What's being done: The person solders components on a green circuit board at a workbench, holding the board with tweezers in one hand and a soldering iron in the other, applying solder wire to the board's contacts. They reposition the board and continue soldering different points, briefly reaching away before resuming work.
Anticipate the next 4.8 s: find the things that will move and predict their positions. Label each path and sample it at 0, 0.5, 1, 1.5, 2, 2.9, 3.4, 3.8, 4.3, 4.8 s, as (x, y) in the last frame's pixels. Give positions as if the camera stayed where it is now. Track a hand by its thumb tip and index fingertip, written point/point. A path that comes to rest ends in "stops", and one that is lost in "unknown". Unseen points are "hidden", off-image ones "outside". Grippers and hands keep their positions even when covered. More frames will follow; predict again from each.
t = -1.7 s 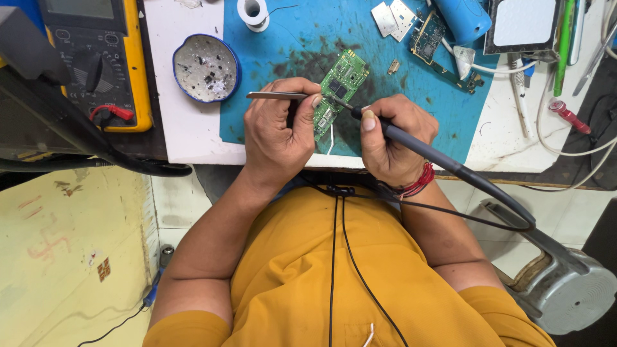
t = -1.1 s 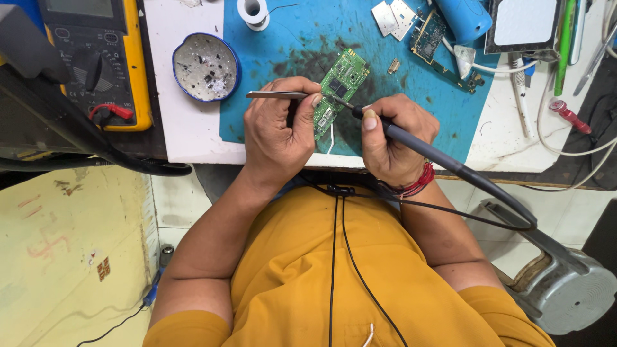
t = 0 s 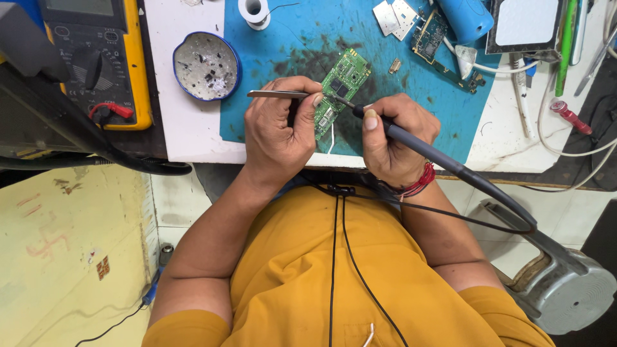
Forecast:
right hand: (368, 109)/(374, 113) (367, 113)/(373, 114) (365, 114)/(372, 116) (366, 113)/(373, 116) (367, 113)/(374, 116) (373, 112)/(379, 114) (368, 110)/(376, 114) (369, 109)/(375, 113) (369, 109)/(375, 113) (373, 110)/(385, 98)

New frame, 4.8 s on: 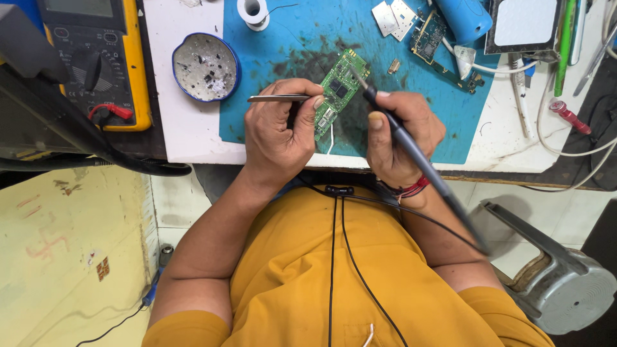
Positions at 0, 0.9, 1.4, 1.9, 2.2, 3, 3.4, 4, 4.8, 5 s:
metal tweezers: (284, 98) (265, 94) (266, 95) (272, 92) (279, 92) stops
grey soldering iron: (413, 150) (355, 117) (391, 137) (411, 151) (407, 158) stops
green circuit board: (336, 91) (323, 97) (330, 93) stops
left hand: (318, 95)/(316, 90) (304, 91)/(298, 86) (308, 91)/(301, 81) (312, 91)/(306, 85) (315, 92)/(311, 88) stops
right hand: (373, 110)/(384, 98) (341, 109)/(342, 78) (360, 106)/(382, 77) (373, 114)/(382, 105) (362, 122)/(371, 120) stops

